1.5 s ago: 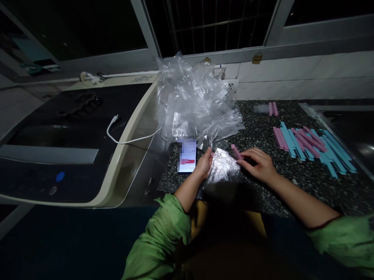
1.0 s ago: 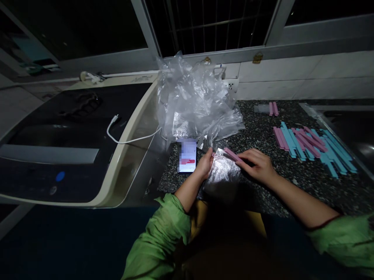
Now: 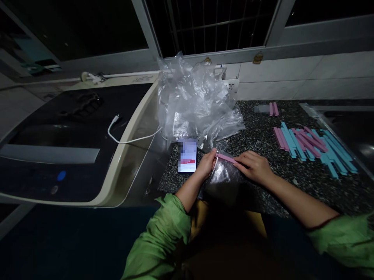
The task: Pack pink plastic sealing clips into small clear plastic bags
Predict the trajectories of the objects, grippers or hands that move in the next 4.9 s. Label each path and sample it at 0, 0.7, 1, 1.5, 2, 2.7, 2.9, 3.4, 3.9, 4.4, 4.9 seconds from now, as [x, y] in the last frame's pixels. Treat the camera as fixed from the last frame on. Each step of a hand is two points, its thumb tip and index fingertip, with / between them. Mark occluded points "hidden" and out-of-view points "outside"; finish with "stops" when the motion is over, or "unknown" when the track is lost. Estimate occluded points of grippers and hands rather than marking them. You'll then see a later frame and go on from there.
pink sealing clip: [228, 159] [228, 159] [229, 159] [239, 153] [236, 155] [238, 156] [238, 155] [245, 148] [247, 145] [251, 140] [239, 154]
small folded clear plastic bag: [224, 170] [224, 171] [224, 171] [232, 173] [236, 175] [236, 176] [236, 176] [238, 164] [239, 162] [244, 158] [243, 175]
left hand: [217, 146]/[218, 158] [225, 153]/[220, 160] [227, 154]/[221, 159] [236, 152]/[233, 151] [234, 154]/[230, 155] [234, 154]/[230, 158] [234, 153]/[230, 157] [236, 156]/[231, 161] [235, 156]/[229, 165] [236, 158]/[229, 166] [236, 157]/[233, 154]
right hand: [234, 163]/[232, 161] [235, 162]/[233, 160] [234, 163]/[234, 156] [239, 158]/[238, 156] [238, 159]/[238, 158] [238, 158]/[237, 158] [239, 158]/[238, 157] [246, 151]/[245, 151] [250, 148]/[248, 147] [254, 144]/[253, 144] [243, 156]/[243, 155]

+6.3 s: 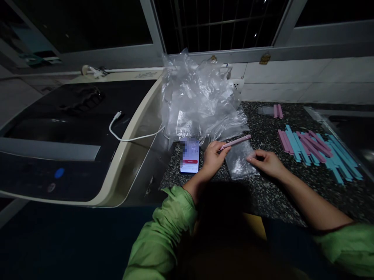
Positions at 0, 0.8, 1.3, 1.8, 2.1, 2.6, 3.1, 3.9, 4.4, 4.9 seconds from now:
pink sealing clip: [236, 142] [227, 151] [229, 148] [232, 150] [239, 155] [241, 159] [269, 140] [288, 109] stops
small folded clear plastic bag: [241, 160] [237, 167] [238, 167] [239, 169] [243, 174] [244, 180] [263, 159] [273, 117] [273, 115] [273, 113]
left hand: [230, 147]/[229, 147] [223, 155]/[220, 156] [225, 154]/[222, 154] [227, 155]/[225, 155] [232, 160]/[229, 159] [235, 162]/[232, 162] [250, 161]/[249, 163] [269, 131]/[264, 119] [272, 128]/[267, 116] [272, 129]/[268, 122]
right hand: [245, 158]/[248, 161] [242, 161]/[246, 163] [246, 168]/[252, 171] [249, 171]/[252, 173] [252, 158]/[250, 149] [251, 158]/[249, 155] [278, 146]/[282, 145] [290, 119]/[295, 120] unknown

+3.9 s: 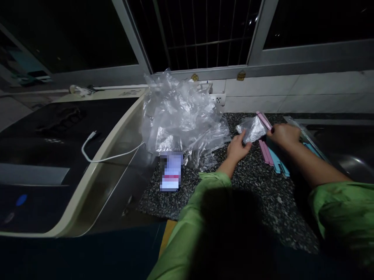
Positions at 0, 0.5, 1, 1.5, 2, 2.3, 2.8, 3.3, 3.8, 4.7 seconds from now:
crinkled clear plastic bag: [210, 144] [210, 144] [210, 144] [210, 142] [227, 135] [247, 139] [267, 215] [238, 202] [241, 205] [236, 197]
left hand: [250, 143]/[244, 130] [254, 139]/[249, 128] [253, 140]/[250, 132] [231, 160]/[227, 151] [209, 154]/[203, 143] [215, 155]/[212, 143] [231, 182]/[241, 175] [210, 201]/[211, 198] [210, 210]/[212, 203] [208, 206]/[216, 199]

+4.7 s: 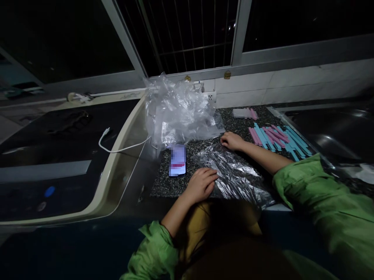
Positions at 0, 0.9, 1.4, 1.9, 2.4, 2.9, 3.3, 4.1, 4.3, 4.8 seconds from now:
crinkled clear plastic bag: [235, 176] [232, 175] [222, 163] [222, 161] [226, 169] [229, 174] [229, 176] [232, 175] stops
left hand: [213, 183]/[218, 177] [219, 190]/[219, 179] [230, 185]/[230, 174] [218, 174]/[217, 172] [206, 165]/[201, 159] [203, 164]/[204, 164] [203, 164]/[204, 163] [203, 164]/[205, 165] stops
right hand: [223, 143]/[221, 142] [213, 145]/[213, 145] [213, 133]/[212, 134] [219, 130]/[219, 130] [233, 146]/[234, 146] [241, 182]/[241, 185] [240, 192]/[241, 193] [240, 153]/[239, 155] [241, 151]/[239, 151] [247, 160]/[245, 157]

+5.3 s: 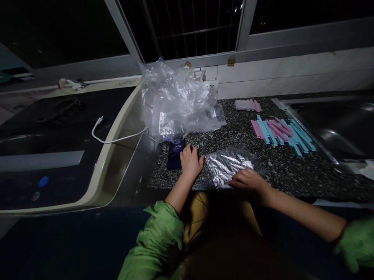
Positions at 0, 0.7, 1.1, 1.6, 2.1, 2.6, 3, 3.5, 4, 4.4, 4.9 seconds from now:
crinkled clear plastic bag: [230, 166] [234, 165] [237, 165] [239, 166] [232, 166] [230, 165] [229, 163] [229, 163] [229, 167] [232, 174] [233, 172]
left hand: [202, 156]/[198, 148] [211, 161]/[210, 156] [212, 163]/[216, 155] [215, 173]/[222, 162] [216, 174]/[219, 173] [214, 173]/[217, 169] [220, 180]/[219, 175] [218, 179]/[219, 179] [214, 184]/[214, 186] [216, 188]/[216, 190] [215, 188]/[216, 191]
right hand: [232, 189]/[229, 183] [230, 181]/[230, 183] [235, 182]/[235, 185] [236, 181]/[236, 184] [229, 184]/[229, 174] [229, 177]/[230, 179] [227, 175]/[230, 178] [231, 176]/[232, 178] [242, 183]/[239, 180] [212, 154]/[217, 155] [227, 146]/[231, 146]

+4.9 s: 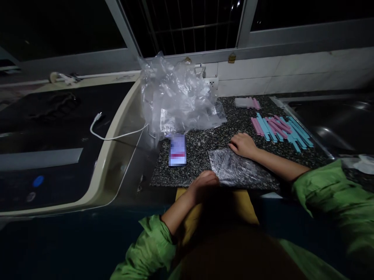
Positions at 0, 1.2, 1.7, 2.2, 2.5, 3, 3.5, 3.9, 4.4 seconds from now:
crinkled clear plastic bag: [235, 168] [231, 164] [230, 165] [226, 161] [226, 161] [226, 160] stops
left hand: [218, 184]/[218, 187] [214, 178]/[214, 179] [211, 180]/[209, 163] [212, 173]/[210, 172] [208, 168]/[207, 174] [208, 164]/[205, 172] [210, 165]/[204, 169] [220, 173]/[216, 171] [220, 174]/[216, 171]
right hand: [229, 143]/[232, 143] [257, 174]/[251, 171] [256, 169]/[254, 172] [249, 161]/[249, 164] [244, 155]/[247, 160] [244, 152]/[248, 156] [238, 156]/[240, 157] [230, 164]/[234, 166] [244, 160]/[244, 163]

